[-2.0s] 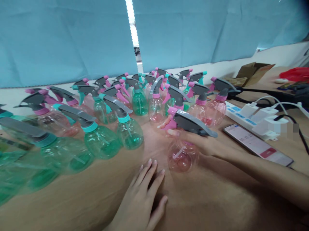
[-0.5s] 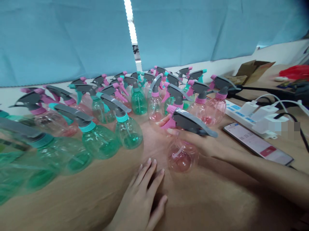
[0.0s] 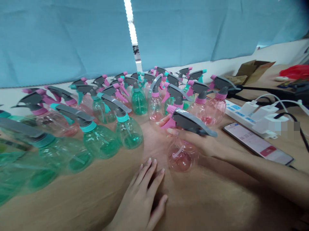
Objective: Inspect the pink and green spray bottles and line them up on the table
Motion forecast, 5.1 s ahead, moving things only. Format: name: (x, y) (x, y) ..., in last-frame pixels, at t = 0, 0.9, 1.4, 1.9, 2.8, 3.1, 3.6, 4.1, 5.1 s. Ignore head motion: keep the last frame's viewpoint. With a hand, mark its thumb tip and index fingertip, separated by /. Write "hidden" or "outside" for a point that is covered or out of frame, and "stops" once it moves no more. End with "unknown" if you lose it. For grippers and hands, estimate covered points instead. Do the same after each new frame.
pink spray bottle with grey head: (184, 145) (184, 145) (183, 144) (181, 145) (156, 128) (153, 123) (152, 119) stops
pink spray bottle with grey head: (178, 108) (178, 108) (178, 108) (178, 108) (178, 108) (178, 108) (178, 108) (174, 116) (207, 136)

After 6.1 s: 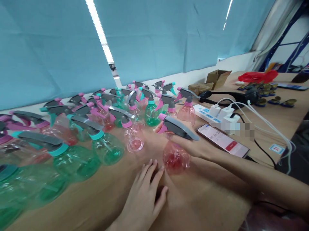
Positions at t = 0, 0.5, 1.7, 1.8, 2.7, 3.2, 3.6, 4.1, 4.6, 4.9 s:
pink spray bottle with grey head: (177, 149) (168, 143) (157, 141) (157, 141) (156, 140) (158, 141) (160, 141) (160, 142) (153, 142) (152, 142)
left hand: (162, 187)/(164, 169) (161, 190)/(164, 170) (156, 194)/(161, 174) (157, 194)/(161, 174) (156, 196)/(161, 175) (156, 197)/(161, 175) (155, 194)/(161, 175) stops
right hand: (165, 135)/(160, 133) (155, 128)/(155, 131) (147, 127)/(146, 128) (147, 127)/(149, 130) (149, 128)/(152, 130) (154, 132)/(151, 122) (154, 130)/(152, 121) (152, 129)/(150, 125) (146, 131)/(150, 131) (144, 131)/(152, 132)

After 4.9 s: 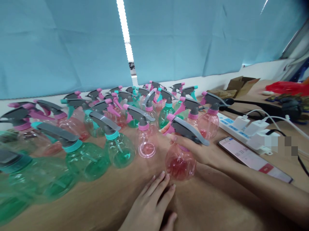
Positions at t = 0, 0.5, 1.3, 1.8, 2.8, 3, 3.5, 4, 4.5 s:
pink spray bottle with grey head: (182, 153) (181, 153) (181, 153) (183, 154) (179, 153) (175, 150) (173, 149) (175, 149) (176, 149)
right hand: (169, 137)/(176, 139) (169, 137)/(171, 138) (170, 136)/(175, 140) (172, 137)/(171, 135) (167, 135)/(166, 133) (161, 133)/(165, 135) (162, 132)/(163, 132) (162, 134)/(163, 134) (163, 133)/(166, 134)

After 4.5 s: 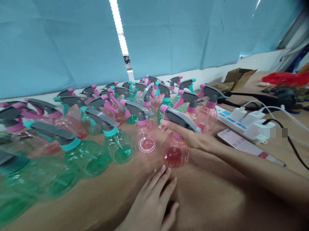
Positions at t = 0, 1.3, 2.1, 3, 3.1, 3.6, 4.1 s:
pink spray bottle with grey head: (176, 142) (176, 142) (177, 143) (180, 145) (180, 145) (178, 145) (174, 135)
right hand: (162, 126)/(165, 128) (165, 123)/(169, 127) (163, 124)/(160, 122) (164, 131)/(164, 128) (165, 137)/(166, 134) (181, 164)/(182, 135) (174, 148)/(178, 126)

